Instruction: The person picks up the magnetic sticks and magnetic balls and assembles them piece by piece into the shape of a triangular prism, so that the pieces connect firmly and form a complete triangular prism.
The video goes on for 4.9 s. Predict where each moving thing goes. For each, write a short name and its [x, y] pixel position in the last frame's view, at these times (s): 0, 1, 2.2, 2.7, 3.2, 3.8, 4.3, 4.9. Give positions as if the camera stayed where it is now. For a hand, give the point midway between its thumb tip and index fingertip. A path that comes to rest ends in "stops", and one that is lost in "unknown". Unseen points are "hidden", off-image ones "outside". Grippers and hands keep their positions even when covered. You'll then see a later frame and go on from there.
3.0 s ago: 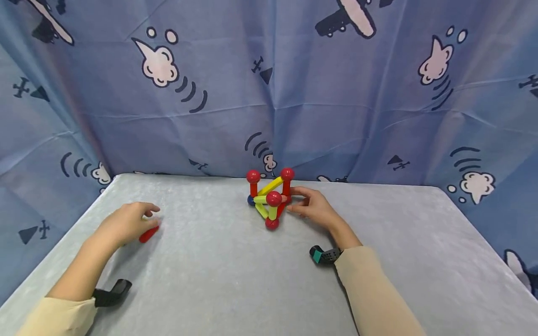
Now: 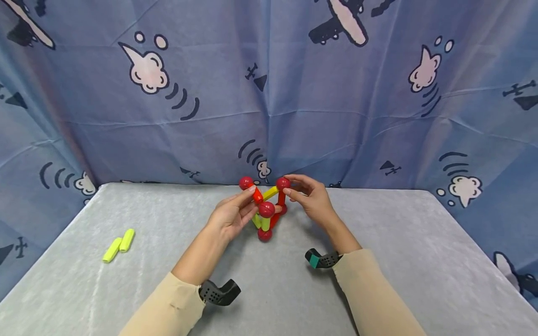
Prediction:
red magnetic stick: [256, 195] [260, 193] [255, 191] [255, 190] [258, 196] [259, 198] [258, 198] [253, 183]
left hand: [265, 187] [272, 192] [272, 191] [269, 187] [270, 192] [268, 193] [277, 202] [251, 190]
right hand: [293, 184] [292, 184] [292, 183] [292, 184] [292, 183] [292, 184] [291, 184] [276, 202]

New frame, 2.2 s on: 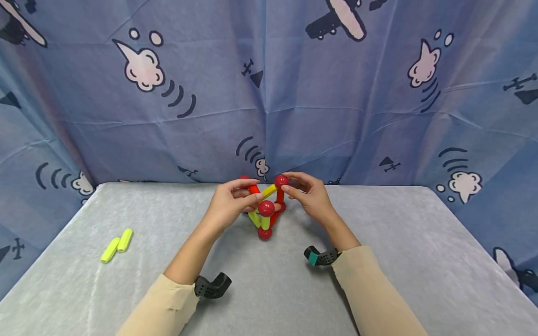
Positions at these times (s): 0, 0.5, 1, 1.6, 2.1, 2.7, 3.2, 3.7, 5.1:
magnetic stick and ball structure: [265, 205] [265, 205] [265, 206] [265, 206] [266, 204] [255, 201] stops
lime green magnetic stick: [125, 240] [125, 240] [125, 240] [125, 240] [125, 240] [125, 240] [137, 231] [147, 223] [253, 195]
left hand: [270, 189] [267, 185] [269, 189] [266, 191] [275, 200] [249, 188] unknown
right hand: [291, 181] [291, 181] [291, 181] [291, 181] [290, 181] [275, 200] [278, 200] [280, 201] [276, 203]

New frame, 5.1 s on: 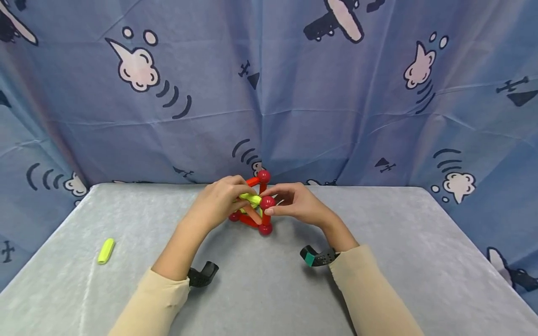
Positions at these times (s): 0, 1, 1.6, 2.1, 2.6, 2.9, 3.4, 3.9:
red magnetic stick: [252, 182] [262, 190] [257, 186] [256, 182] stops
lime green magnetic stick: [250, 198] hidden [241, 183] stops
lime green magnetic stick: [106, 251] [106, 251] [106, 251] [106, 251] [126, 245] [190, 200] [244, 190] hidden
left hand: [262, 202] [270, 202] [244, 191] unknown
right hand: [273, 204] [279, 185] [268, 200] stops

